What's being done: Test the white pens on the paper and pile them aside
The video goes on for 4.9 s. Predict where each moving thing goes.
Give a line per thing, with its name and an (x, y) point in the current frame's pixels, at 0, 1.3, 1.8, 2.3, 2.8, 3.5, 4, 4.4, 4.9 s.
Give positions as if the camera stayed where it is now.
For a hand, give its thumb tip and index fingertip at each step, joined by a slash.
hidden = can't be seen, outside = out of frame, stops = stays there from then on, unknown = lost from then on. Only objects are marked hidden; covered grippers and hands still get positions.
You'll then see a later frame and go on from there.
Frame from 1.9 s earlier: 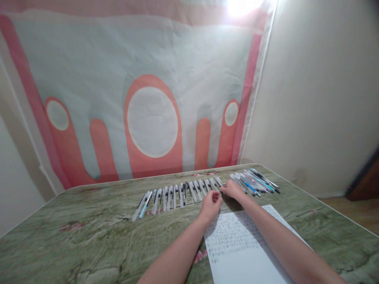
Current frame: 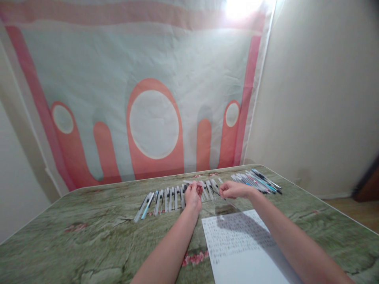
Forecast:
white pen: (194, 183) (199, 183) (200, 183) (201, 183) stops
right hand: (225, 198)/(224, 199) (221, 180)/(218, 175) (216, 175)/(215, 177) (214, 181)/(211, 178) (214, 179)/(212, 178) (212, 183)/(213, 182) (213, 182)/(209, 179) (214, 182)/(211, 180) (214, 178)/(217, 186)

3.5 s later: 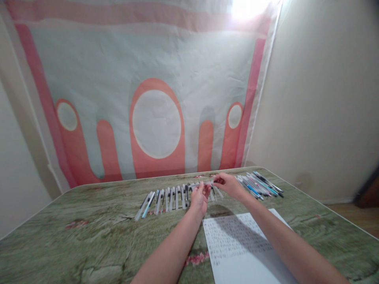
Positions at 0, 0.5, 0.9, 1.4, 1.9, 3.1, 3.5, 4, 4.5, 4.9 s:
white pen: (203, 184) (203, 184) (203, 184) (204, 183) (204, 183) (205, 184) (205, 183) (214, 181) (245, 169) (249, 230)
sheet of paper with handwriting: (252, 254) (252, 254) (252, 254) (252, 254) (252, 254) (252, 254) (252, 254) (252, 254) (263, 257) (270, 247)
left hand: (203, 183)/(203, 184) (202, 182)/(203, 184) (203, 182)/(203, 184) (204, 182)/(205, 183) (204, 182)/(205, 184) (206, 182)/(206, 184) (205, 183)/(206, 184) (212, 183)/(215, 184) (233, 247)/(238, 225) (234, 236)/(238, 219)
right hand: (214, 184)/(215, 182) (215, 183)/(211, 180) (215, 183)/(213, 181) (216, 179)/(218, 187) (216, 180)/(218, 187) (217, 181)/(219, 187) (216, 181)/(219, 187) (214, 181)/(209, 182) (241, 164)/(240, 166) (234, 236)/(234, 237)

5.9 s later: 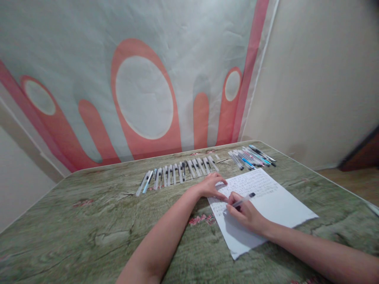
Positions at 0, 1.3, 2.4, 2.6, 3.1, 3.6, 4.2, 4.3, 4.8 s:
white pen: (240, 202) (245, 174) (218, 162) (218, 161) (218, 161) (218, 160) (211, 162) stops
right hand: (228, 207)/(231, 209) (230, 172)/(227, 173) (220, 158)/(216, 155) (219, 158)/(215, 155) (220, 158)/(216, 156) (217, 154)/(213, 152) (206, 160)/(204, 158) stops

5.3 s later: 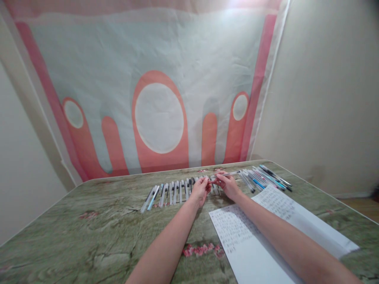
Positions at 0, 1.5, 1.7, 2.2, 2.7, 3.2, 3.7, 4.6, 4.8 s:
white pen: (224, 176) (225, 176) (225, 176) (225, 176) (225, 176) (225, 176) (231, 167) (225, 170) (227, 175)
right hand: (219, 175)/(217, 175) (216, 177)/(217, 178) (216, 177)/(218, 178) (217, 177)/(218, 178) (216, 177)/(217, 179) (216, 177)/(217, 179) (233, 164)/(226, 167) (228, 178)/(222, 174) (228, 179)/(225, 176)

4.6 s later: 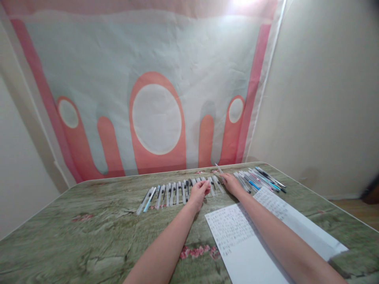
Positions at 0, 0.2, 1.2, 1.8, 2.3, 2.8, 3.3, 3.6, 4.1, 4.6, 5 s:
white pen: (221, 172) (223, 177) (207, 176) (204, 188) (204, 187) (205, 187) (221, 170) (230, 176) hidden hidden hidden
white pen: (218, 185) (218, 185) (218, 185) (218, 185) (218, 185) (218, 185) (218, 185) (218, 185) (218, 185) (218, 185) (219, 169)
sheet of paper with handwriting: (266, 238) (266, 238) (266, 238) (266, 238) (266, 238) (266, 238) (266, 238) (271, 239) (272, 238) (266, 236) (259, 247)
left hand: (209, 182)/(209, 184) (209, 182)/(209, 184) (194, 176)/(196, 179) (191, 176)/(190, 177) (193, 176)/(193, 177) (196, 177)/(195, 178) (213, 183)/(209, 180) (231, 210)/(224, 201) (231, 220)/(224, 208) (228, 221)/(230, 209) (223, 223)/(226, 213)
right hand: (224, 180)/(219, 176) (225, 180)/(221, 178) (211, 187)/(206, 180) (208, 194)/(201, 189) (209, 194)/(203, 189) (211, 196)/(203, 192) (222, 177)/(218, 172) (233, 179)/(231, 175) (234, 181)/(235, 181) (218, 187)/(223, 190) (220, 172)/(220, 177)

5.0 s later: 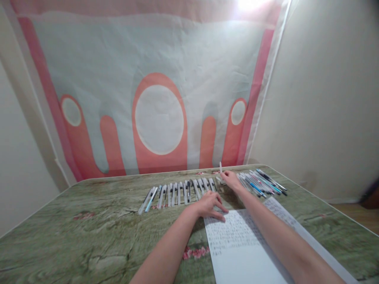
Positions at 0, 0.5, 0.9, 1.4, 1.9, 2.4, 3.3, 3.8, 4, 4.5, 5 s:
white pen: (221, 170) (207, 180) (193, 179) (193, 179) (191, 179) (194, 180) (188, 180) (187, 179) (187, 179) (192, 178) (206, 182)
sheet of paper with handwriting: (264, 248) (254, 246) stops
thin pen refill: hidden hidden hidden hidden (231, 172) (224, 177) (209, 188) (207, 189) (207, 188) (211, 188) hidden
left hand: (226, 224)/(229, 214) (210, 181)/(210, 179) (197, 177)/(199, 180) (197, 178)/(199, 181) (195, 177)/(197, 180) (197, 178)/(199, 181) (189, 177)/(192, 179) (187, 176)/(191, 179) (187, 176)/(191, 178) (194, 176)/(197, 179) (205, 180)/(208, 182)
right hand: (222, 173)/(222, 178) (212, 185)/(211, 184) (218, 185)/(220, 189) (220, 190)/(222, 192) (235, 175)/(233, 175) (225, 168)/(223, 168) (214, 196)/(213, 194) (212, 197)/(212, 196) (212, 197)/(212, 196) (218, 194)/(217, 194) (223, 185)/(221, 180)

